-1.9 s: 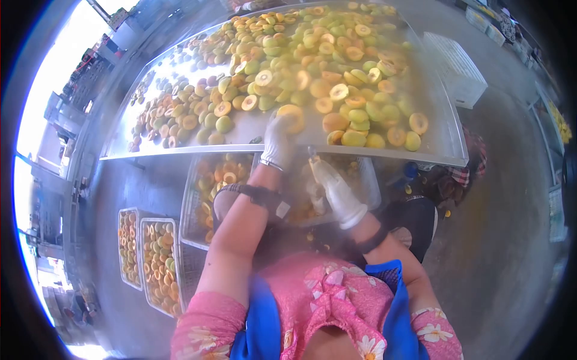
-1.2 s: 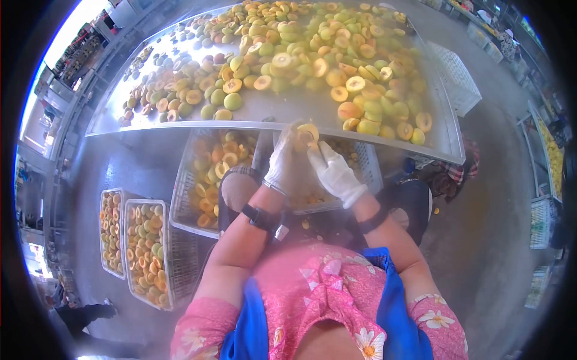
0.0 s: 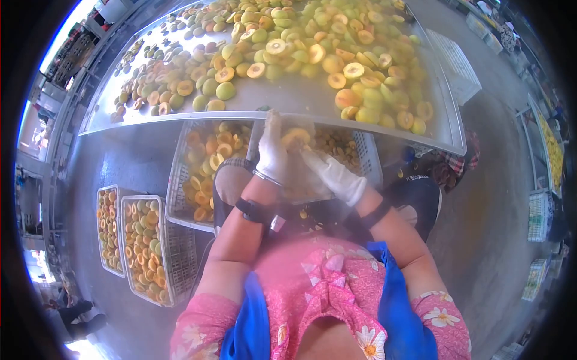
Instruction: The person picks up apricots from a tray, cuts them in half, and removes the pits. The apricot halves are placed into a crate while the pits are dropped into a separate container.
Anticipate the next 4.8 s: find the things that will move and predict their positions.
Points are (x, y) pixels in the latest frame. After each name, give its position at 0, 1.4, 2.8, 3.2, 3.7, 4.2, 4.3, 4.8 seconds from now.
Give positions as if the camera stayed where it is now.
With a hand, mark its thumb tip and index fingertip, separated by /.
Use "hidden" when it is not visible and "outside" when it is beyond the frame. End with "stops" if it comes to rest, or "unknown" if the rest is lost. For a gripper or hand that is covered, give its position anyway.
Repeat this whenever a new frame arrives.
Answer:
small pitting knife: (305, 149) (305, 162) (295, 157) (313, 166) (307, 176) (311, 160) (312, 157) (318, 137)
yellow apricot half: (296, 139) (303, 150) (283, 142) (253, 130) hidden hidden hidden hidden
orange blushed apricot half: (348, 99) (348, 99) (348, 99) (348, 99) (348, 99) (325, 85) (314, 88) (301, 123)
left hand: (277, 116)/(297, 118) (296, 118)/(313, 129) (266, 117)/(279, 115) (238, 106)/(244, 103) (329, 103)/(334, 83) (322, 84)/(319, 77) (303, 83)/(310, 77) (291, 114)/(299, 109)
right hand: (306, 151)/(297, 162) (305, 160)/(296, 171) (296, 166)/(290, 161) (312, 170)/(318, 170) (306, 185)/(314, 180) (320, 176)/(326, 168) (326, 162)/(331, 157) (316, 142)/(312, 144)

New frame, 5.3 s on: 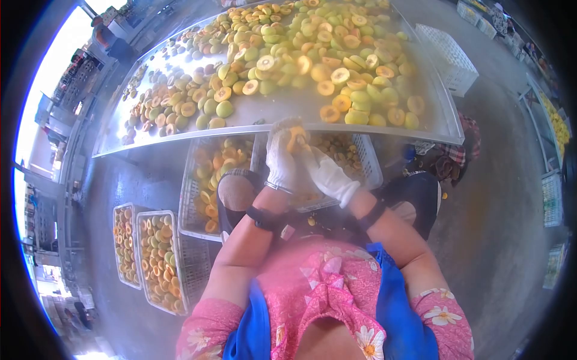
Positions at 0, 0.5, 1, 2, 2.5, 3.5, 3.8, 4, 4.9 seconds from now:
small pitting knife: (304, 147) (303, 148) (306, 151) (290, 163) (295, 173) (315, 156) (323, 149) (330, 145) (315, 147)
orange blushed apricot half: (296, 138) (293, 139) (297, 142) (285, 148) (293, 161) hidden hidden hidden hidden
orange apricot half: (330, 113) (330, 113) (330, 113) (330, 113) (330, 113) (330, 113) (330, 113) (330, 113) (304, 141)
left hand: (284, 128)/(294, 122) (276, 123)/(291, 123) (287, 129)/(294, 125) (262, 129)/(279, 126) (277, 132)/(300, 150) (214, 129)/(216, 128) (316, 121)/(305, 107) (334, 116)/(326, 106) (297, 131)/(306, 125)
right hand: (302, 151)/(300, 155) (302, 151)/(302, 151) (303, 158)/(310, 152) (288, 166)/(289, 169) (291, 180)/(285, 183) (322, 154)/(312, 173) (327, 147)/(320, 163) (335, 148)/(320, 154) (313, 154)/(311, 150)

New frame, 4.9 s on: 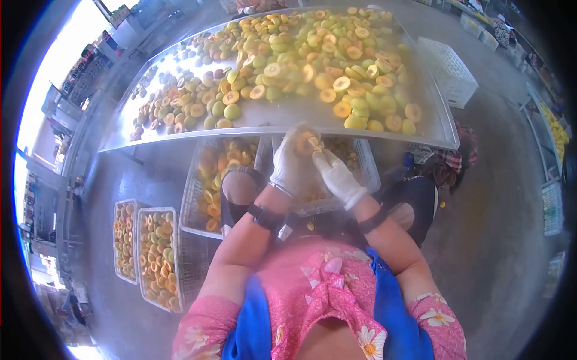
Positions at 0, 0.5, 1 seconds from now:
small pitting knife: (316, 148) (314, 154) (308, 163)
left hand: (300, 132)/(309, 128) (294, 131)/(308, 133) (299, 126)/(311, 147)
right hand: (314, 154)/(313, 151) (309, 156)/(307, 155) (306, 168)/(301, 167)

